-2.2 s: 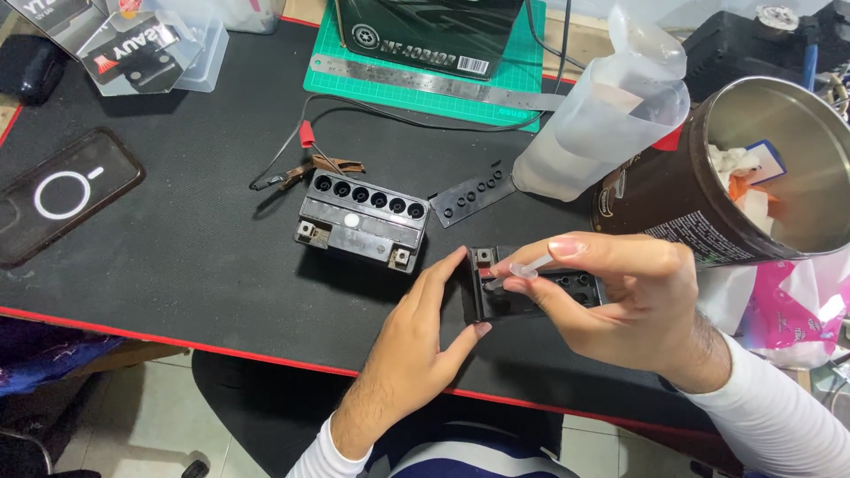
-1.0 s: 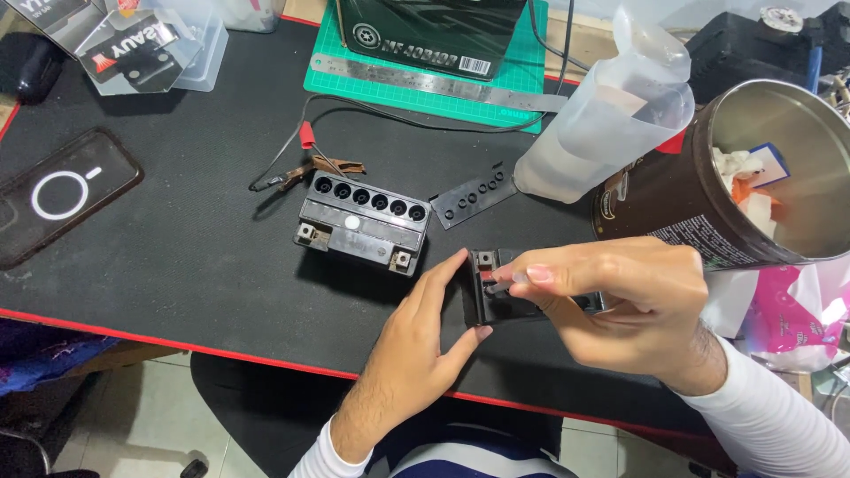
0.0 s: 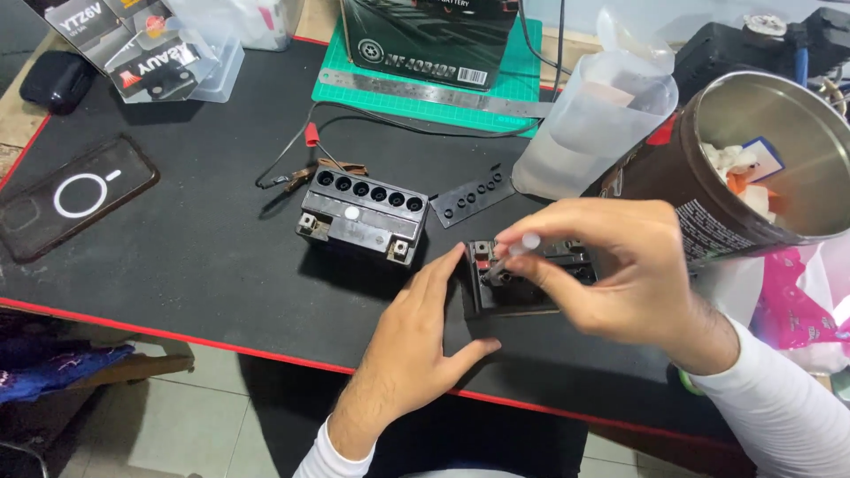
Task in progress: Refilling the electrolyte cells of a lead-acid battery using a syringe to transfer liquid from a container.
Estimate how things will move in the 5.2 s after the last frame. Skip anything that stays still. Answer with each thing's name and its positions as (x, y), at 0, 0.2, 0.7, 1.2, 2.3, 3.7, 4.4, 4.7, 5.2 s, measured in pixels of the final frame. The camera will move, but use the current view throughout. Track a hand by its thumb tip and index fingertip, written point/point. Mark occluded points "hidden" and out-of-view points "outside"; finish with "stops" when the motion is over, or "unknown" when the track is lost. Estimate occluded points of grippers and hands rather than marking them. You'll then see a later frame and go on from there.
clear plastic syringe: (513, 255) (540, 243) (595, 232) (618, 227) (616, 195) (789, 9) (728, 20) (706, 30) (691, 36)
left hand: (496, 343)/(461, 247) (498, 345)/(460, 247) (503, 355)/(462, 250) (504, 354)/(465, 252) (504, 346)/(465, 238) (722, 12)/outside (715, 6)/(704, 2) (673, 26)/(677, 16) (575, 153)/(584, 81)
right hand: (503, 249)/(506, 244) (541, 236)/(543, 222) (591, 223)/(605, 204) (611, 221)/(630, 197) (616, 191)/(629, 174) outside (682, 38)/(753, 5) (679, 36)/(729, 8) (678, 37)/outside

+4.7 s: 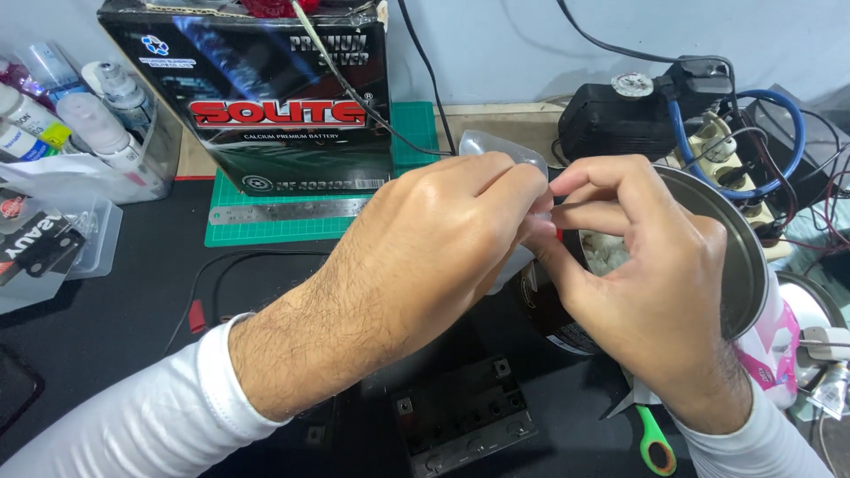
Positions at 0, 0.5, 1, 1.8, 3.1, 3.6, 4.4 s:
clear plastic syringe: (546, 215) (537, 213) (543, 213) (549, 222) (564, 229) (564, 231) hidden
translucent plastic container with flip lid: (511, 252) (486, 242) (496, 247) (506, 260) (529, 283) stops
left hand: (513, 218)/(511, 216) (471, 300)/(466, 210) (472, 293)/(521, 223) (472, 312)/(494, 276) (546, 228)/(520, 241) (535, 232)/(512, 251) (578, 229)/(538, 242)
right hand: (528, 209)/(563, 189) (528, 206)/(569, 178) (531, 210)/(575, 180) (535, 222)/(577, 189) (530, 232)/(592, 208) (535, 237)/(583, 221) (559, 254)/(585, 235)

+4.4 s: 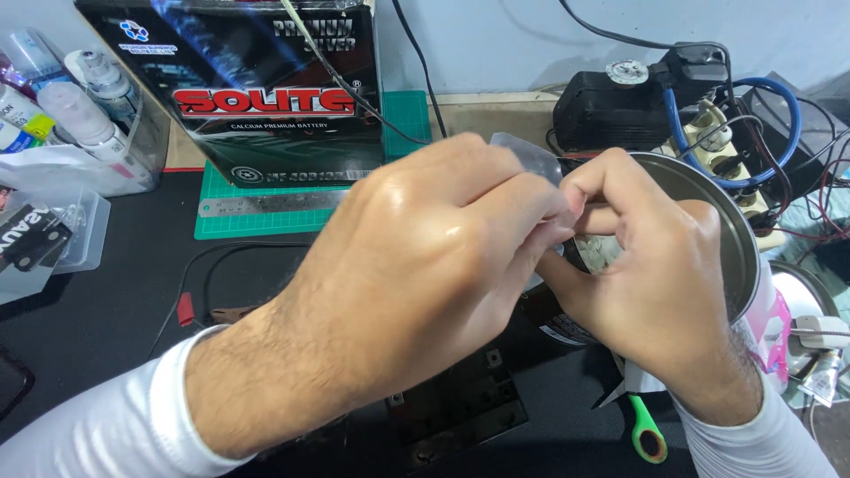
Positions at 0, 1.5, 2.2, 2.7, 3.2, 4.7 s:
clear plastic syringe: hidden (569, 223) (561, 212) (574, 198) (559, 203) (557, 204)
left hand: (561, 213)/(520, 226) (496, 252)/(546, 218) (459, 248)/(535, 210) (498, 227)/(556, 193) (512, 220)/(523, 211) (488, 219)/(537, 200)
right hand: (547, 242)/(573, 222) (541, 237)/(569, 201) (539, 232)/(551, 180) (538, 224)/(549, 221) (535, 214)/(547, 238) (533, 228)/(536, 231)

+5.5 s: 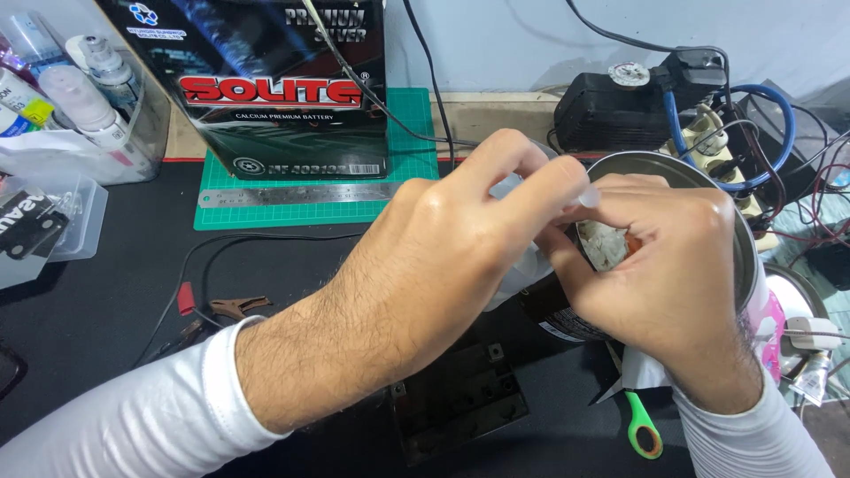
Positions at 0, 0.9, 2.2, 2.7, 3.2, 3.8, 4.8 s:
clear plastic syringe: (578, 200) (593, 204) (594, 198) (593, 208) (568, 189) (674, 169) (488, 423)
left hand: (505, 222)/(563, 200) (525, 226)/(593, 196) (575, 205)/(583, 192) (516, 231)/(589, 195) (485, 220)/(473, 225) outside (432, 472)/(368, 391)
right hand: (544, 220)/(555, 229) (568, 214)/(570, 196) (540, 215)/(591, 240) (545, 224)/(587, 239) (538, 204)/(640, 96) (652, 180)/(638, 178) (477, 414)/(576, 367)

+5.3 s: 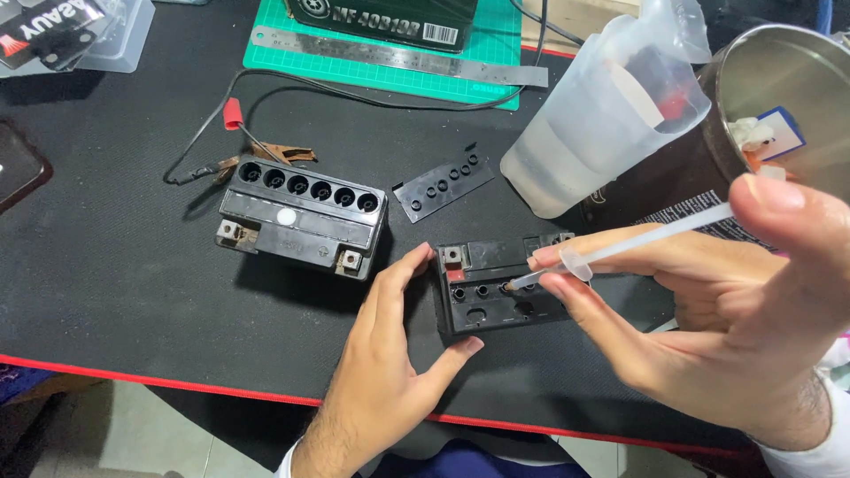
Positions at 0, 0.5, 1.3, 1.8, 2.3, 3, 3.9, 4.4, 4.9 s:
clear plastic syringe: (580, 262) (563, 270) (561, 273) (554, 270) (551, 270) (593, 262) (604, 254) stops
right hand: (546, 275)/(755, 171) (568, 304)/(559, 259) (622, 274)/(561, 284) (545, 277)/(604, 253) (538, 280)/(601, 255) (578, 272)/(664, 208) (588, 263)/(669, 201) (593, 257)/(669, 210) (597, 253)/(662, 210)

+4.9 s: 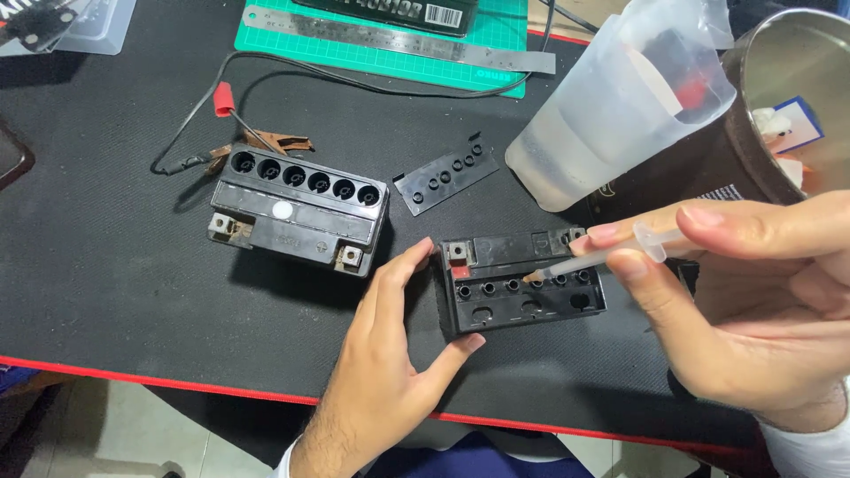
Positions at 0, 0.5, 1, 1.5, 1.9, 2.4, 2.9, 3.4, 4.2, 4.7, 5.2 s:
clear plastic syringe: (622, 250) (617, 252) (739, 144) outside hidden hidden hidden hidden hidden hidden hidden
left hand: (475, 338)/(425, 245) (475, 339)/(425, 246) (489, 365)/(428, 228) outside outside outside outside unknown
right hand: (613, 251)/(689, 207) (611, 255)/(679, 235) unknown

